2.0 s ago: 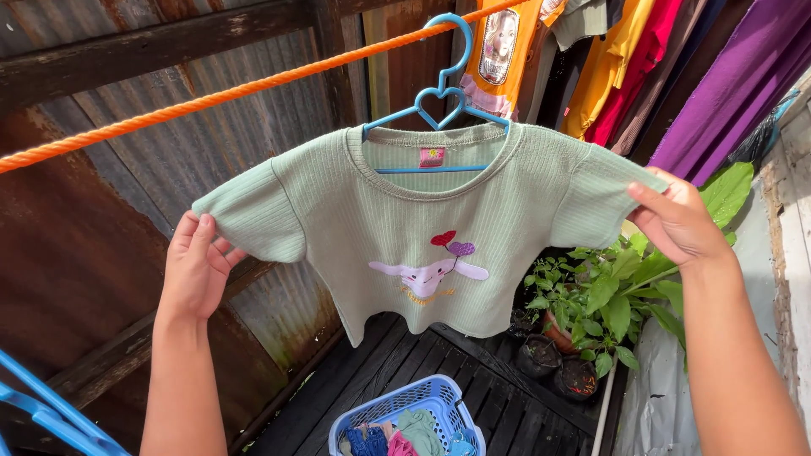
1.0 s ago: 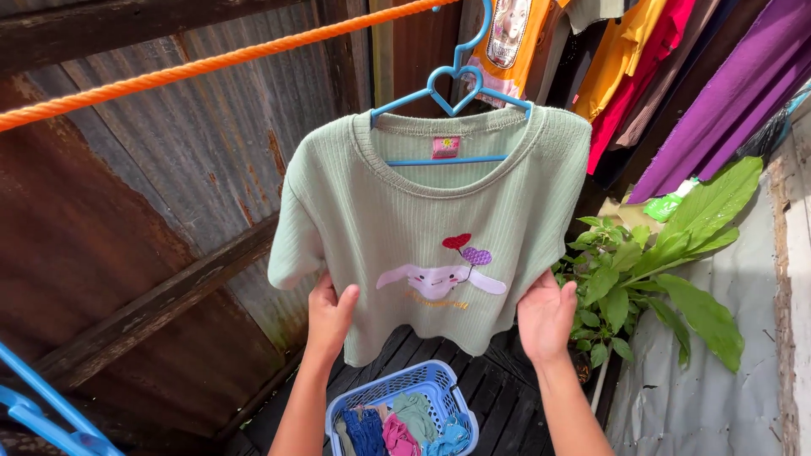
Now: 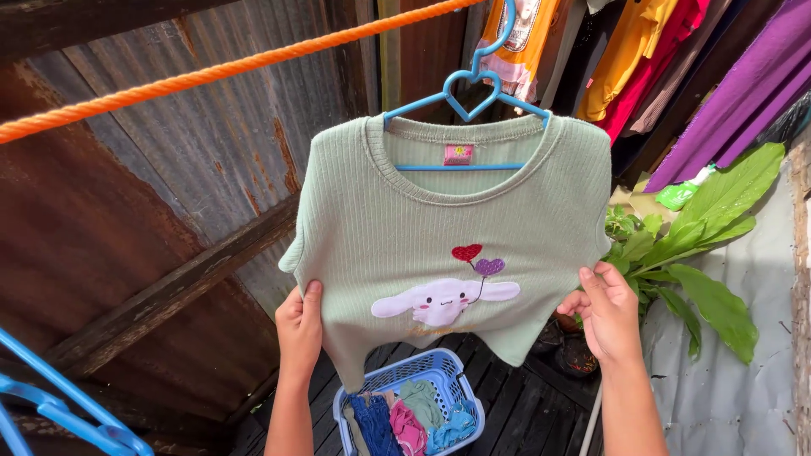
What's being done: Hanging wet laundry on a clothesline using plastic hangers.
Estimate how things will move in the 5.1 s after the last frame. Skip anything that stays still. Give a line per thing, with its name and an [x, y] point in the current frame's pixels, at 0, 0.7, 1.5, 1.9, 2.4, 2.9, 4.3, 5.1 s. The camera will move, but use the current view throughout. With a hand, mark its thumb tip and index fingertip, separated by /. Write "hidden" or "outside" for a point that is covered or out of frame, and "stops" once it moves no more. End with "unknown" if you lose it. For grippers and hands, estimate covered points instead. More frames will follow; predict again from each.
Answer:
light green bunny T-shirt: [450, 241] [457, 225] [459, 229] [452, 235] [446, 221] [436, 231] [447, 201] [443, 208]
blue plastic heart hanger: [469, 106] [473, 97] [478, 104] [469, 113] [462, 93] [459, 99] [465, 87] [461, 134]
left hand: [314, 285]/[308, 315] [333, 322]/[344, 322] [326, 335]/[327, 330] [325, 341]/[327, 336] [351, 306]/[356, 276] [300, 223]/[320, 222] [349, 283]/[356, 271] [337, 312]/[343, 305]
right hand: [583, 270]/[590, 275] [538, 300]/[537, 311] [541, 320]/[537, 325] [542, 322]/[538, 326] [525, 294]/[522, 266] [586, 225]/[558, 225] [509, 286]/[520, 270] [508, 305]/[513, 294]

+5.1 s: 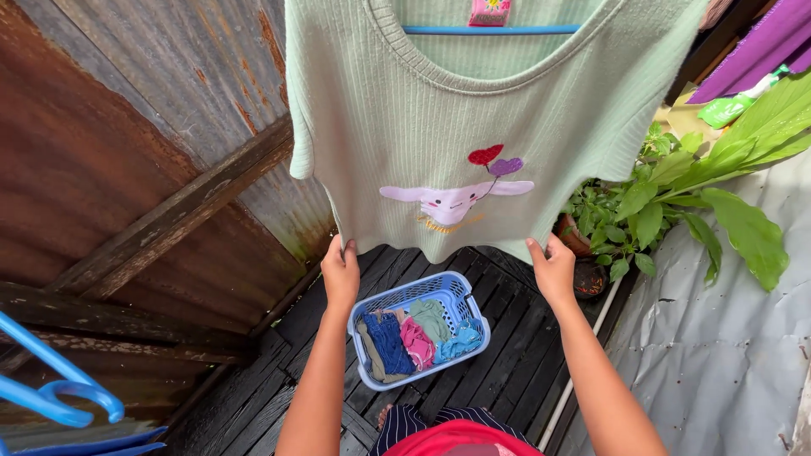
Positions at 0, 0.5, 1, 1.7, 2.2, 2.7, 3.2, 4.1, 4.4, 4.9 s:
light green bunny T-shirt: [463, 127] [465, 139] [463, 144] [468, 140] [459, 126] [462, 122] [453, 138] [433, 134] [436, 127] [476, 107]
blue plastic heart hanger: [489, 29] [484, 53] [489, 49] [492, 41] [480, 24] [485, 29] outside outside outside outside
left hand: [346, 243]/[353, 235] [334, 251]/[341, 248] [335, 253]/[342, 247] [346, 256]/[350, 250] [317, 157]/[321, 146] [358, 199]/[352, 197] [338, 251]/[343, 245] [366, 244]/[356, 227] [353, 231]/[358, 227] [367, 202]/[373, 197]
right hand: [531, 237]/[537, 225] [550, 249]/[555, 250] [548, 249]/[552, 249] [554, 247]/[557, 250] [611, 160]/[600, 158] [561, 194]/[572, 181] [548, 250]/[548, 245] [800, 23]/[768, 4] outside outside

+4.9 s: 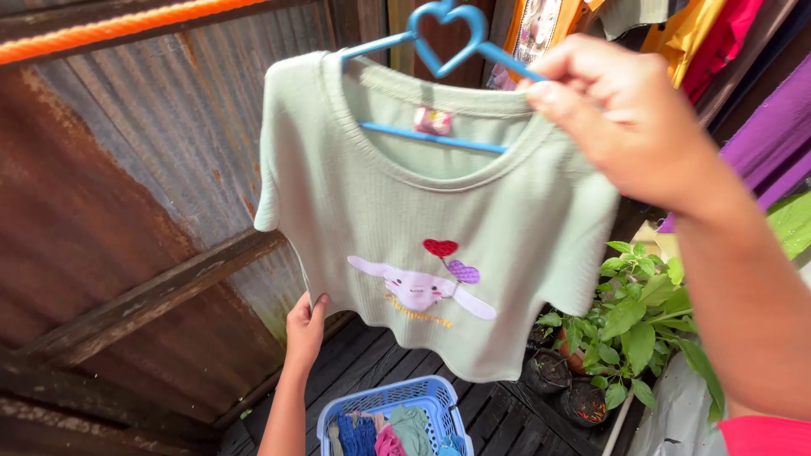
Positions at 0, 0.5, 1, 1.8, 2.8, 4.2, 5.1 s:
light green bunny T-shirt: [428, 222] [516, 241] [536, 112] [523, 11] [521, 10] [516, 31] [523, 29]
blue plastic heart hanger: [444, 53] [554, 105] outside outside outside stops
left hand: [323, 296]/[332, 292] [390, 282]/[384, 268] [487, 187]/[490, 177] [502, 147]/[510, 140] [506, 150]/[513, 146] [473, 107]/[469, 108] [461, 95]/[456, 100]
right hand: [533, 92]/[521, 92] [608, 136]/[604, 145] outside/[586, 7] outside outside [530, 143]/[515, 136] [530, 147]/[517, 143]

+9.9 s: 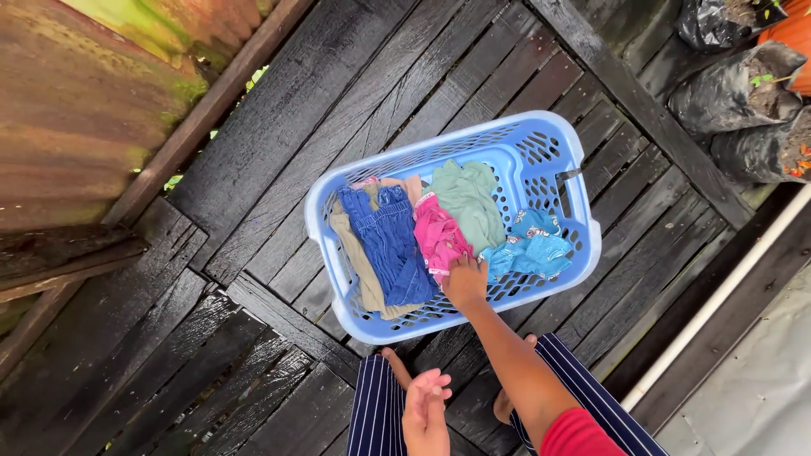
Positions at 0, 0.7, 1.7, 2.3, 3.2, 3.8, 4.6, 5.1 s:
pink garment with white trim: [440, 237] [516, 423] hidden hidden hidden hidden hidden hidden
left hand: [434, 386]/[440, 371] outside/[463, 410] unknown
right hand: [444, 275]/[452, 262] outside unknown

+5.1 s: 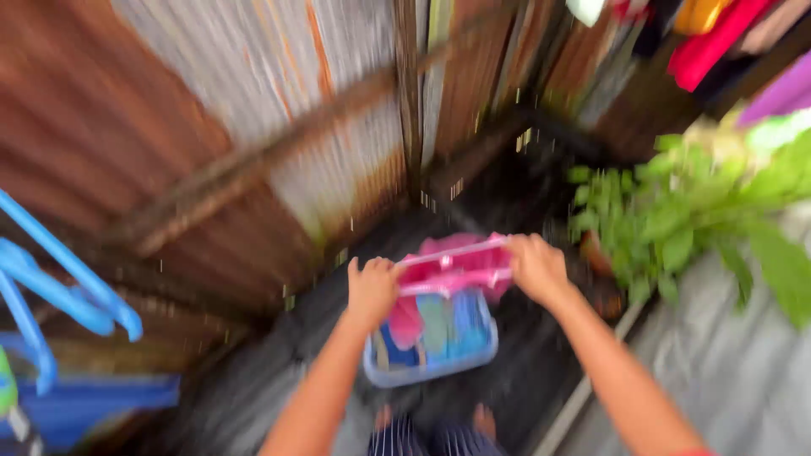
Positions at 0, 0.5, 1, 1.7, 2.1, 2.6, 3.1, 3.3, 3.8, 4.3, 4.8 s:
pink garment with white trim: [446, 272] [461, 242] [434, 306] [447, 267] [430, 273] [437, 288] [446, 302] [450, 305] [435, 313] [431, 324] [430, 328]
left hand: [395, 292]/[407, 278] [375, 241]/[385, 220] [392, 272]/[405, 267] [387, 287]/[386, 277] [387, 246]/[382, 254] [396, 270]/[397, 236] [431, 282]/[431, 278] [439, 290]/[443, 284] [431, 276]/[433, 272] [437, 285]/[439, 273] [442, 291]/[441, 273]
right hand: [513, 274]/[504, 263] [550, 219]/[537, 198] [508, 260]/[503, 255] [517, 241]/[502, 250] [496, 252]/[489, 235] [484, 260]/[482, 264] [485, 256]/[484, 262] [479, 255]/[477, 261] [442, 271]/[443, 276] [447, 278]/[447, 285] [453, 277]/[449, 286]

